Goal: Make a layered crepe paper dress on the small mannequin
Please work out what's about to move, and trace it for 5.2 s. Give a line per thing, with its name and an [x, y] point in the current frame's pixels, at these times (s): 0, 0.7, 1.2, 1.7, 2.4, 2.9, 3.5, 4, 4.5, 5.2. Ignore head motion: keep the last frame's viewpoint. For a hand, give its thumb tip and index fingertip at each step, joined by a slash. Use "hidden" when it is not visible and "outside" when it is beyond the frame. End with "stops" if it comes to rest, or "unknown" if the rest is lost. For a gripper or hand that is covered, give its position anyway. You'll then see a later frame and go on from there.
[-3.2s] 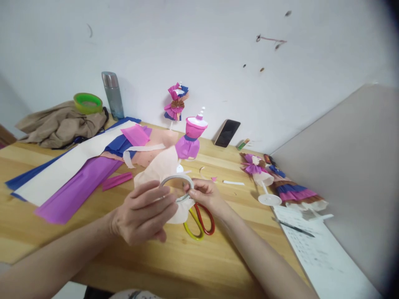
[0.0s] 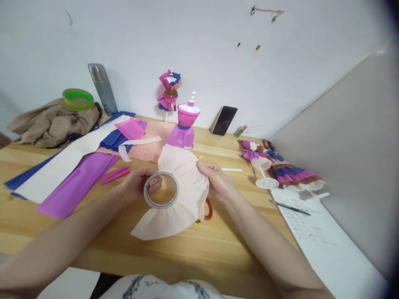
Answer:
white tape roll: [161, 191] [160, 194] [162, 194] [159, 191] [153, 194] [152, 200] [150, 203] [151, 205] [149, 201] [142, 202]
pale pink pleated crepe paper skirt: [186, 203] [179, 215] [178, 216] [174, 216] [165, 226] [161, 234] [159, 238] [158, 240] [155, 237] [148, 243]
left hand: [156, 177]/[148, 185] [159, 182]/[158, 190] [167, 184]/[161, 188] [165, 180]/[162, 181] [161, 180]/[158, 185] [161, 189]/[159, 192] [161, 195]/[160, 197] [162, 196]/[169, 195] [162, 192]/[163, 196] [156, 188]/[156, 191]

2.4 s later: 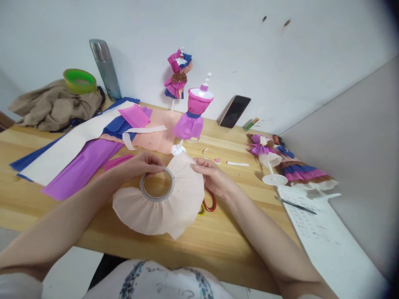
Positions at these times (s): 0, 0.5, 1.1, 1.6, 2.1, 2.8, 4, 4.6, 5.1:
white tape roll: [157, 184] [156, 189] [154, 192] [155, 194] [153, 190] [146, 191] [148, 184] [145, 183] [149, 186]
pale pink pleated crepe paper skirt: [168, 215] [165, 222] [162, 226] [162, 229] [158, 225] [151, 230] [152, 221] [150, 221] [154, 223]
left hand: [165, 170]/[163, 175] [165, 179]/[163, 182] [166, 185]/[164, 187] [166, 186]/[173, 185] [167, 182]/[167, 186] [161, 177]/[161, 181] [160, 171]/[162, 175] stops
right hand: [192, 168]/[188, 166] [191, 164]/[191, 174] [184, 175]/[182, 178] [185, 171]/[184, 170] [182, 183]/[178, 167] [186, 179]/[179, 161] [176, 189]/[170, 180] [176, 190]/[174, 186] [173, 192]/[170, 183]

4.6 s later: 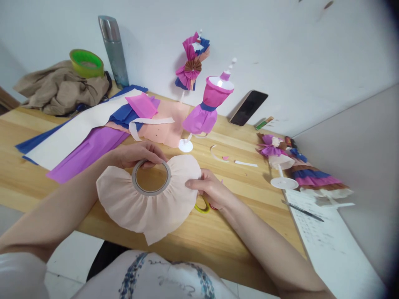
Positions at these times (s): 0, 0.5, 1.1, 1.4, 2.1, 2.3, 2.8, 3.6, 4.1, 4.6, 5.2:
white tape roll: [152, 176] [155, 179] [151, 173] [151, 172] [151, 163] [150, 158] [150, 159] [149, 155] [150, 154] [154, 151] [155, 152]
pale pink pleated crepe paper skirt: [155, 214] [158, 217] [157, 211] [156, 210] [158, 193] [160, 189] [160, 190] [162, 182] [164, 180] [171, 174] [172, 175]
left hand: [166, 164]/[164, 168] [168, 167]/[166, 169] [162, 160]/[165, 164] [162, 159]/[164, 164] [159, 151]/[157, 154] [158, 147]/[157, 149] [157, 147]/[159, 148] [156, 142]/[156, 146] [157, 141]/[147, 145] [157, 137]/[155, 141] [159, 138]/[155, 144]
right hand: [183, 185]/[181, 181] [179, 187]/[176, 177] [191, 172]/[188, 176] [190, 175]/[188, 172] [191, 173]/[191, 174] [186, 176]/[184, 176] [187, 173]/[183, 172] [188, 178]/[190, 169] [179, 191]/[180, 183] [183, 178]/[180, 175] [195, 169]/[186, 165]

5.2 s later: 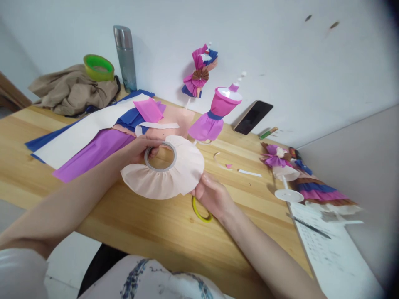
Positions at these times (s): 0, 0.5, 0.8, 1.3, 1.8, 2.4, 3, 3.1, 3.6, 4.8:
white tape roll: [160, 156] [164, 162] [163, 160] [165, 167] [164, 167] [163, 167] [163, 164] [162, 164] [164, 158] [164, 158]
pale pink pleated crepe paper skirt: [176, 180] [179, 187] [178, 185] [179, 193] [177, 194] [177, 194] [177, 191] [177, 190] [181, 179] [182, 179]
left hand: [164, 143]/[161, 148] [168, 148]/[161, 154] [166, 146]/[163, 150] [171, 154]/[161, 160] [170, 153]/[161, 159] [170, 155]/[159, 160] [168, 152]/[160, 157] [167, 151]/[160, 156] [167, 145]/[166, 149] [166, 144]/[165, 149]
right hand: [200, 176]/[190, 171] [195, 176]/[190, 170] [203, 172]/[197, 168] [197, 172]/[191, 169] [201, 173]/[190, 171] [194, 180]/[190, 171] [203, 172]/[202, 170] [204, 170]/[205, 170] [197, 181]/[188, 171] [203, 177]/[194, 169]

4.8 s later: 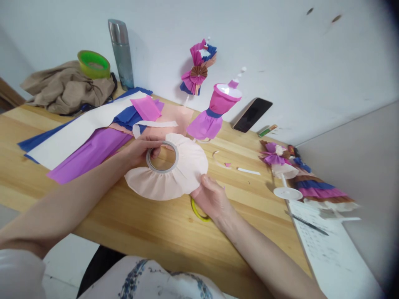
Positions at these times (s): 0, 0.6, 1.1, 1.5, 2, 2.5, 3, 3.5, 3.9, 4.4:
pale pink pleated crepe paper skirt: [181, 179] [182, 183] [185, 171] [185, 170] [188, 167] [190, 173] [188, 167] stops
right hand: [202, 176]/[193, 168] [201, 174]/[199, 170] [192, 178]/[190, 174] [200, 175]/[203, 178] [193, 177]/[190, 170] [192, 177]/[192, 171] [199, 174]/[199, 183] [187, 180]/[188, 177] [191, 180]/[194, 182] [192, 174]/[187, 169]

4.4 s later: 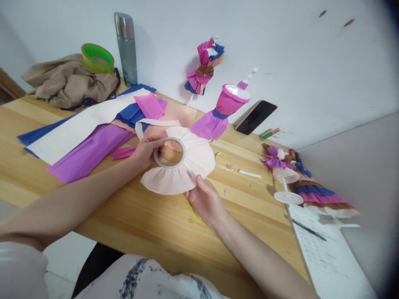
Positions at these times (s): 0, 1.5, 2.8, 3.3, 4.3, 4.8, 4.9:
pale pink pleated crepe paper skirt: [193, 169] [193, 165] [195, 163] [196, 163] [198, 163] stops
right hand: [195, 175]/[189, 169] [187, 180]/[188, 178] [181, 184]/[181, 174] [186, 184]/[187, 177] [179, 182]/[182, 169] [183, 185]/[184, 172] [182, 188]/[185, 171]

